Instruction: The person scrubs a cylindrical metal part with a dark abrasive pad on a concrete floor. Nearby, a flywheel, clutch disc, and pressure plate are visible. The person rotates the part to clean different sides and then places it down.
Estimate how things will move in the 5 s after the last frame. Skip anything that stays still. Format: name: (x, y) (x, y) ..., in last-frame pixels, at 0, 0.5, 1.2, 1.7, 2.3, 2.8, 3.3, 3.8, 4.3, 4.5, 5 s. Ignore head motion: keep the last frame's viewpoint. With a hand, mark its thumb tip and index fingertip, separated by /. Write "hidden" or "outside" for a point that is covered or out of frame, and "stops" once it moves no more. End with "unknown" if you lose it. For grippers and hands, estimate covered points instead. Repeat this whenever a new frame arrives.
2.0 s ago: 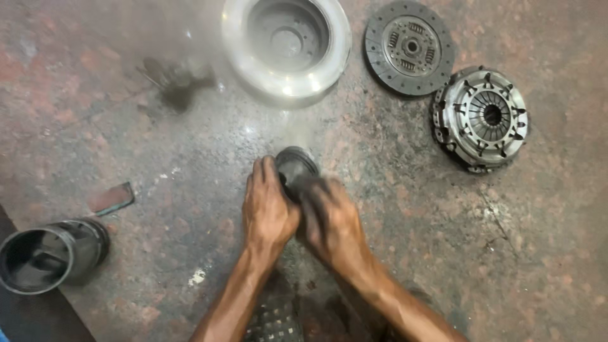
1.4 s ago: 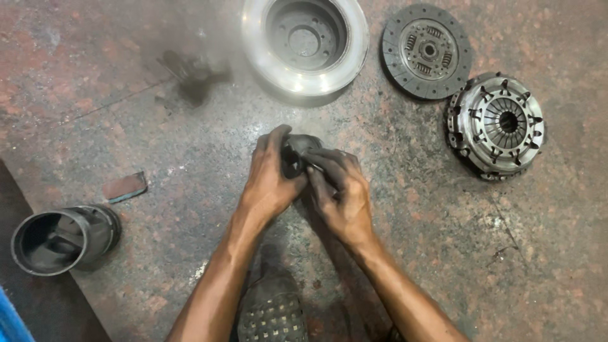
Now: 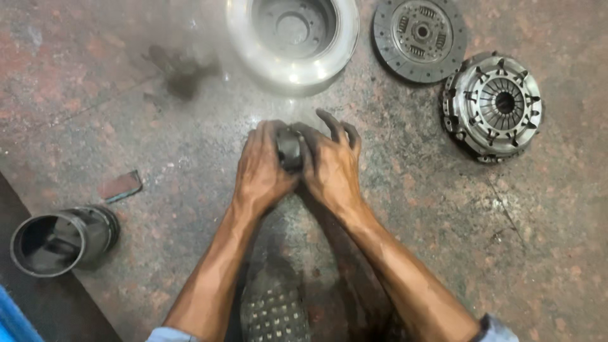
small grey metal piston: (293, 150) (291, 143) (288, 147) (285, 151) (280, 161) (281, 149) (280, 152) (274, 152) (272, 157) (287, 156) (271, 160)
left hand: (299, 164)/(280, 128) (296, 158)/(275, 127) (298, 170)/(277, 135) (293, 161)/(277, 129) (288, 167)/(277, 141) (297, 183)/(261, 122) (283, 156)/(271, 152) (270, 159)/(261, 151) (285, 169)/(265, 157) (271, 160)/(263, 149) (284, 166)/(258, 152)
right hand: (304, 142)/(297, 127) (297, 154)/(284, 134) (297, 149)/(285, 132) (295, 144)/(281, 131) (286, 152)/(280, 140) (296, 135)/(288, 123) (277, 172)/(267, 150) (280, 148)/(269, 131) (271, 151)/(263, 140) (278, 190)/(267, 160) (275, 158)/(263, 135)

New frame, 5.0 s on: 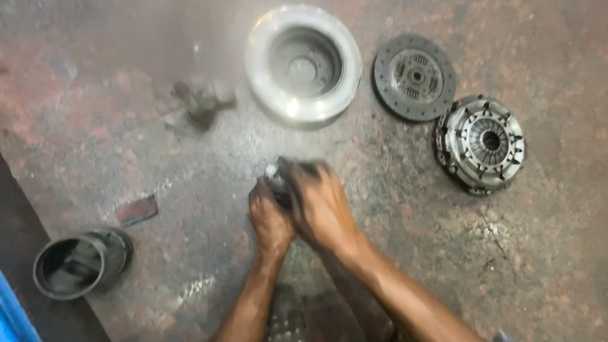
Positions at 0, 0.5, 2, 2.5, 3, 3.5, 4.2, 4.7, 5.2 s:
small grey metal piston: (281, 181) (284, 175) (288, 162) (296, 167) (292, 170) (295, 171) (290, 166) (285, 175) (293, 173)
left hand: (294, 188)/(269, 174) (302, 188)/(273, 173) (283, 184)/(271, 172) (282, 178)/(276, 168) (285, 178)/(276, 168) (287, 180)/(277, 168) (291, 183)/(273, 171) (289, 184)/(276, 176) (310, 190)/(276, 170)
right hand: (293, 182)/(282, 161) (287, 160)/(279, 146) (271, 183)/(265, 164) (284, 189)/(278, 169) (277, 203)/(267, 172) (281, 193)/(276, 164) (284, 195)/(273, 169) (277, 183)/(271, 161) (289, 153)/(295, 154)

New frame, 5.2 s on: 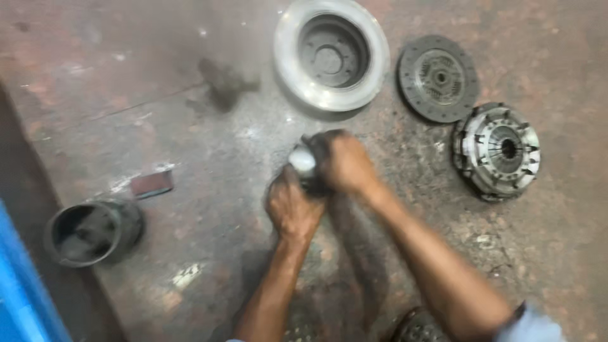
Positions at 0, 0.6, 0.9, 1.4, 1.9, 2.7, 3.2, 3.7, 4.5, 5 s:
small grey metal piston: (308, 167) (310, 154) (307, 159) (305, 159) (305, 154) (311, 153) (304, 154) (296, 155) (310, 151) (313, 159)
dark abrasive pad with blue backing: hidden hidden hidden hidden (325, 143) (322, 162) (319, 136) (325, 145) (335, 159) (341, 139)
left hand: (323, 186)/(291, 164) (299, 174)/(291, 150) (302, 170)/(295, 150) (303, 173)/(294, 153) (307, 175)/(292, 156) (300, 168)/(292, 149) (307, 167)/(291, 150) (309, 177)/(292, 158) (300, 166)/(290, 149) (305, 175)/(294, 155)
right hand: (310, 147)/(313, 149) (312, 178)/(307, 156) (317, 163)/(310, 143) (310, 160)/(303, 142) (309, 163)/(301, 143) (304, 181)/(297, 159) (301, 153)/(295, 139) (298, 151)/(294, 139) (308, 170)/(305, 151) (320, 151)/(315, 140)

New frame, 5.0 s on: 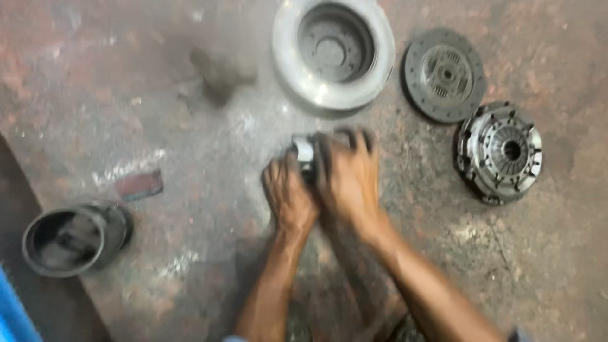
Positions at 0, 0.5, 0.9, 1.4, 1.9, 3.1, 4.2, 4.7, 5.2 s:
small grey metal piston: (309, 156) (300, 161) (307, 158) (296, 155) (307, 153) (312, 154) (305, 154) (306, 154) (308, 148)
dark abrasive pad with blue backing: (342, 140) (334, 140) (342, 144) (338, 150) (334, 156) hidden hidden hidden hidden
left hand: (300, 172)/(289, 151) (304, 175)/(291, 152) (309, 179)/(291, 158) (315, 181)/(292, 163) (307, 174)/(290, 154) (310, 170)/(292, 146) (304, 172)/(297, 153) (311, 178)/(298, 160) (308, 172)/(298, 150)
right hand: (319, 151)/(315, 138) (313, 151)/(306, 141) (318, 155)/(310, 142) (300, 143)/(294, 139) (309, 173)/(305, 152) (320, 139)/(311, 126) (307, 166)/(299, 147) (316, 153)/(310, 132) (318, 150)/(311, 132)

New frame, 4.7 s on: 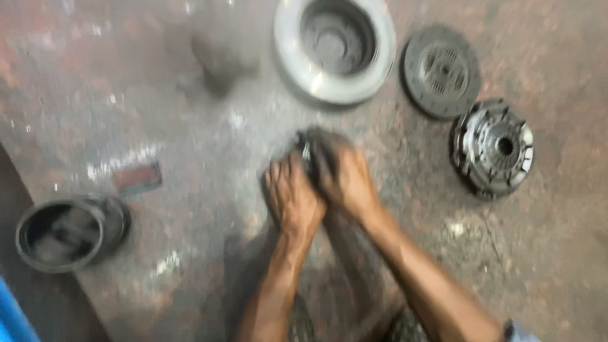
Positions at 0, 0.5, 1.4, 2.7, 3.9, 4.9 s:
small grey metal piston: (309, 155) (311, 149) (318, 168) (304, 166) (302, 173) (303, 176)
left hand: (313, 179)/(301, 161) (311, 173)/(301, 151) (336, 195)/(295, 152) (303, 182)/(292, 150) (307, 191)/(289, 157) (313, 194)/(291, 160)
right hand: (320, 154)/(314, 133) (322, 150)/(316, 133) (333, 146)/(323, 141) (315, 187)/(307, 163) (314, 193)/(305, 167) (314, 160)/(306, 148)

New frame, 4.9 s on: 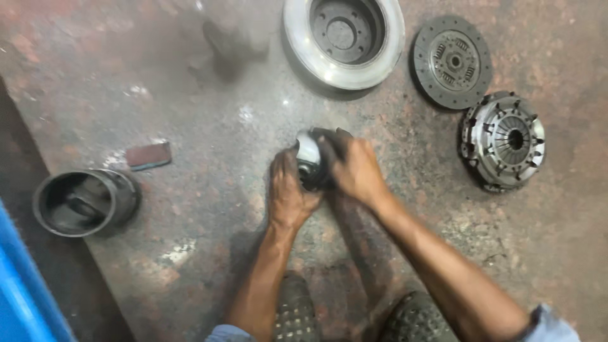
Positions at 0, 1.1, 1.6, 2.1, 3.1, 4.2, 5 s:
left hand: (322, 178)/(300, 144) (307, 168)/(296, 141) (315, 172)/(298, 145) (311, 171)/(296, 141) (325, 179)/(298, 145) (317, 178)/(295, 147) (310, 171)/(296, 143)
right hand: (323, 143)/(315, 131) (317, 179)/(310, 158) (316, 150)/(305, 127) (311, 148)/(301, 126) (324, 134)/(317, 127) (318, 144)/(312, 128) (318, 168)/(314, 145)

